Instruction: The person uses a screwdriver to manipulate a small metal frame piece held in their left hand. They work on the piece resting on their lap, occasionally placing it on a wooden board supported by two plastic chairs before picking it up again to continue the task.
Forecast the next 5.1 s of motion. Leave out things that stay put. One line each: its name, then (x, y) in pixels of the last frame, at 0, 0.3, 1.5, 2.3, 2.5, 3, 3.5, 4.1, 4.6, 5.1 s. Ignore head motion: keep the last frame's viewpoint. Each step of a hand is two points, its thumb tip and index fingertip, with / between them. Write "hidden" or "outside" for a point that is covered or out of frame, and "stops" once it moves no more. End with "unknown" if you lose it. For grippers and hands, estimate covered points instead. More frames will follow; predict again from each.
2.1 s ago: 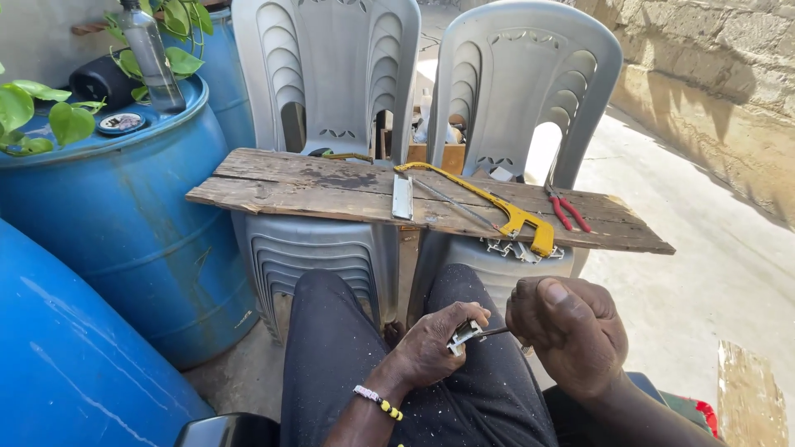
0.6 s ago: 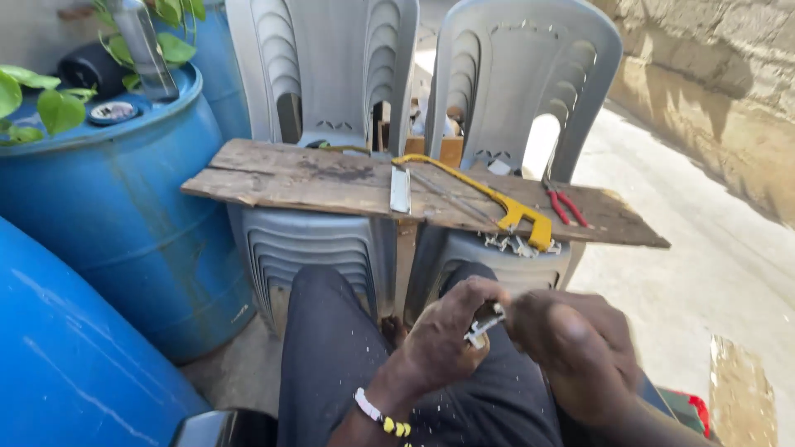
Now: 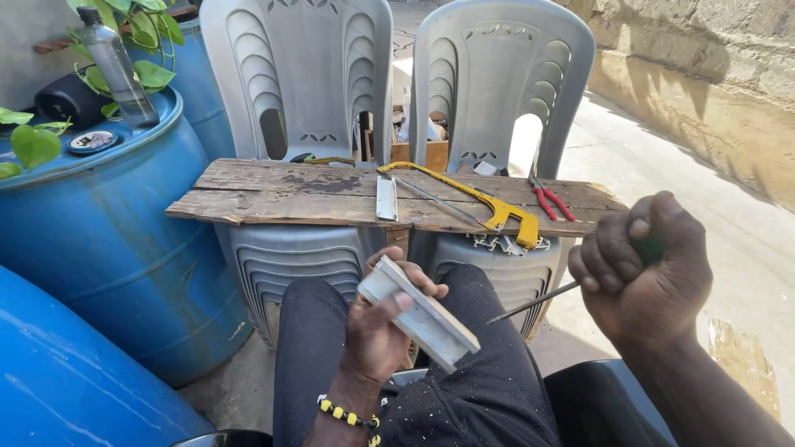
green-handled screwdriver: (578, 283) (546, 293) (490, 338) (446, 356) (448, 367) (447, 390) (438, 376) (452, 373) (449, 360) (458, 363)
short aluminium frame piece: (419, 313) (394, 316) (380, 314) (359, 312) (344, 311) (340, 307) (354, 307) (352, 302) (358, 301) (365, 306)
left hand: (407, 298)/(399, 252) (342, 268)/(380, 245) (346, 268)/(371, 270) (340, 278)/(345, 275) (324, 281)/(328, 277) (325, 285)/(327, 281) (335, 283)/(341, 283) (305, 285)/(334, 275) (301, 281)/(329, 278) (315, 274)/(342, 277)
right hand: (655, 200)/(638, 238) (647, 201)/(609, 242) (574, 271)/(582, 340) (478, 333)/(475, 374) (451, 380)/(437, 370) (463, 423)/(433, 417) (429, 385)/(407, 388) (450, 386)/(428, 386) (454, 374)/(430, 346) (471, 387)/(437, 359)

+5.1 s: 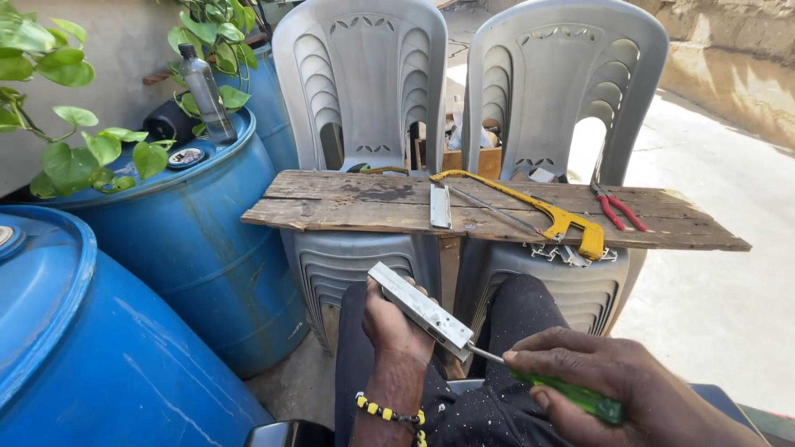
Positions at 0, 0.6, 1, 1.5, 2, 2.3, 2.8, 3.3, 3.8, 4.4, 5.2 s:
green-handled screwdriver: (522, 371) (568, 360) (548, 363) (539, 347) (664, 315) (564, 340) (563, 331) (495, 305) (435, 227) (468, 219) (541, 313)
short aluminium frame piece: (421, 310) (398, 304) (395, 301) (435, 298) (437, 300) (480, 311) (489, 297) (422, 263) (401, 192) stops
short aluminium frame piece: (440, 206) (440, 206) (440, 206) (440, 206) (440, 206) (440, 206) (440, 206) (440, 206) (440, 206) (446, 207) (441, 278)
left hand: (373, 278)/(400, 281) (363, 272)/(375, 273) (360, 270)/(373, 271) (377, 266)/(404, 257) (387, 260)/(390, 260) (434, 264)/(436, 262) (434, 260)/(456, 248) (383, 261)/(353, 251) (409, 265)/(413, 254) (405, 272)/(412, 265) (401, 264)/(418, 245)
right hand: (536, 396)/(499, 365) (606, 378)/(557, 356) (580, 385)/(536, 359) (542, 352)/(514, 331) (632, 283)/(609, 304) (515, 347)/(507, 330) (525, 327)/(511, 325) (450, 279)/(465, 300) (418, 211)/(416, 220) (453, 218)/(468, 232) (491, 286)/(486, 293)

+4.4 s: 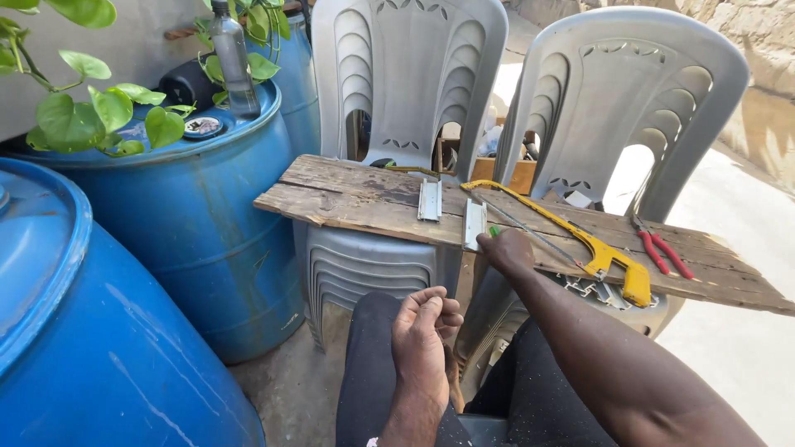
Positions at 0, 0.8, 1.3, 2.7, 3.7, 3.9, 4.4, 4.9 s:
green-handled screwdriver: (496, 240) (595, 380) (585, 398) (583, 403) outside outside outside outside
short aluminium frame piece: (475, 225) (487, 326) (474, 349) (503, 366) (432, 346) (433, 347) (427, 350) (423, 351)
left hand: (435, 302)/(443, 294) (438, 298)/(455, 274) (404, 306)/(456, 311) (460, 319)/(515, 334) (400, 315)/(433, 309) (396, 314)/(430, 307) (384, 312)/(412, 301) (381, 309)/(408, 298)
right hand: (480, 237)/(493, 254) (538, 338)/(529, 343) (536, 343)/(499, 353) (533, 395)/(520, 372) outside outside outside outside

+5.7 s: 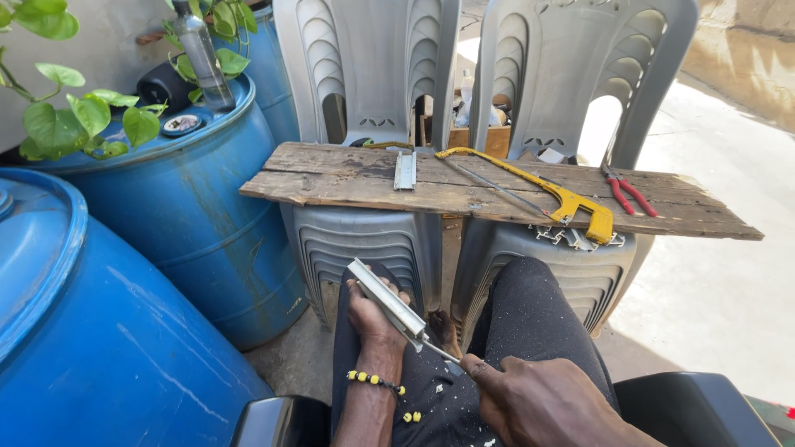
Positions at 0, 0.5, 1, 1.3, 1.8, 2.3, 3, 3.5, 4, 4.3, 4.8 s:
green-handled screwdriver: (470, 369) (468, 363) (456, 366) (521, 351) (493, 368) (471, 363) (470, 351) (502, 367) (476, 362) (451, 360) (464, 364)
short aluminium frame piece: (386, 303) (395, 305) (398, 301) (392, 297) (390, 297) (392, 302) (402, 300) (389, 294) (392, 295) (406, 301) (423, 300)
left hand: (348, 281)/(370, 269) (349, 284)/(386, 280) (352, 285)/(392, 282) (338, 284)/(362, 267) (332, 281)/(368, 269) (339, 276)/(368, 265) (341, 279)/(389, 276) (325, 276)/(370, 264) (317, 278)/(368, 265) (340, 271)/(383, 265) (357, 263)/(392, 246)
right hand: (475, 397)/(458, 352) (475, 391)/(469, 368) (459, 385)/(448, 346) (533, 373)/(507, 339) (507, 398)/(484, 359) (476, 384)/(479, 371) (469, 357)/(475, 350) (513, 399)/(519, 370) (495, 417)/(471, 369) (457, 376)/(458, 361) (475, 380)/(473, 362)

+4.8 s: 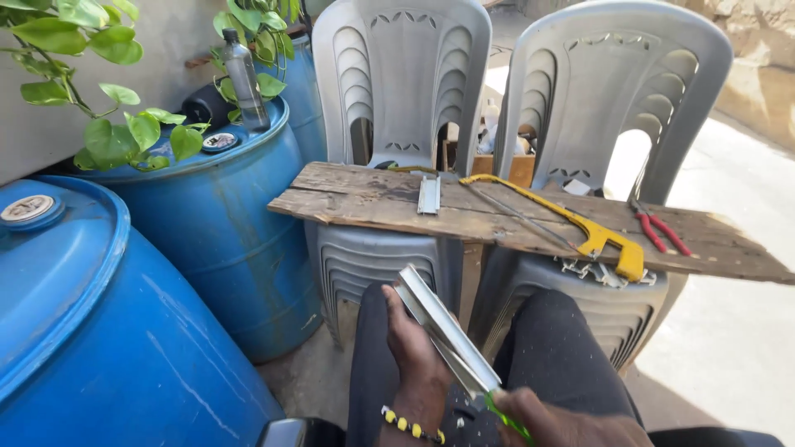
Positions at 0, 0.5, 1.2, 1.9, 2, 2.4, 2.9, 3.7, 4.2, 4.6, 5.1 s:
green-handled screwdriver: (491, 401) (575, 409) (565, 423) (555, 406) (555, 392) (536, 378) (519, 385) (527, 392) (517, 404) (512, 411) (506, 415)
short aluminium frame piece: (447, 330) (403, 317) (394, 330) (397, 333) (394, 335) (379, 327) (364, 326) (359, 324) (365, 323) stops
left hand: (383, 289)/(417, 274) (335, 289)/(380, 281) (358, 287)/(381, 291) (373, 284)/(390, 297) (372, 284)/(387, 295) (357, 282)/(370, 290) (340, 285)/(354, 290) (334, 287)/(345, 294) (329, 286)/(350, 294) (328, 285)/(357, 294) (317, 296)/(353, 298)
right hand: (502, 419)/(500, 400) (612, 430)/(586, 392) (591, 444)/(571, 412) (579, 426)/(554, 419) (580, 402)/(552, 393) (564, 375)/(542, 378) (548, 381)/(525, 390) (559, 404)/(536, 395) (542, 440)/(519, 407) (537, 446)/(519, 421) outside/(513, 419)

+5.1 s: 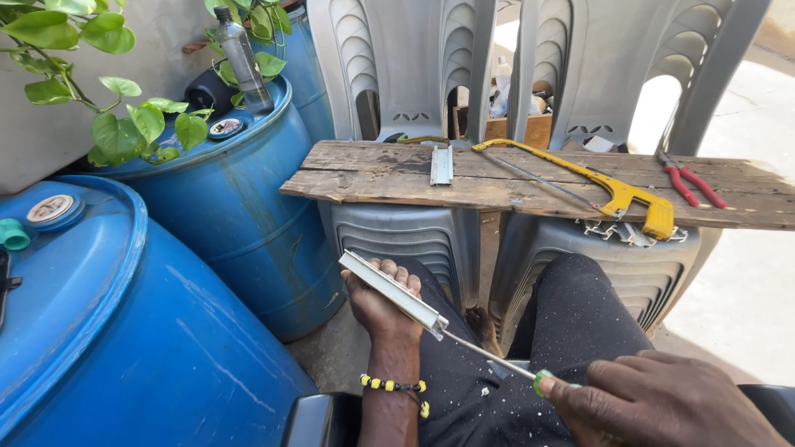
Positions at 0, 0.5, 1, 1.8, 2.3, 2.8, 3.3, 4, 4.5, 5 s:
green-handled screwdriver: (538, 379) (540, 370) (542, 361) (539, 355) (554, 355) (541, 375) (527, 358) (557, 381) (544, 377) (527, 375)
left hand: (341, 270)/(376, 270) (347, 266)/(386, 267) (340, 269)/(374, 269) (332, 272)/(379, 267) (340, 270)/(374, 268) (344, 265)/(379, 266) (338, 264)/(368, 266) (339, 266)/(370, 267) (356, 256)/(383, 265) (354, 275)/(391, 271)
right hand: (583, 413)/(545, 382) (570, 403)/(548, 382) (573, 392)/(540, 347) (568, 351)/(541, 352) (588, 375)/(557, 342) (575, 404)/(545, 373) (555, 348)/(527, 353) (587, 404)/(558, 367) (574, 408)/(533, 372) (563, 423)/(517, 380)

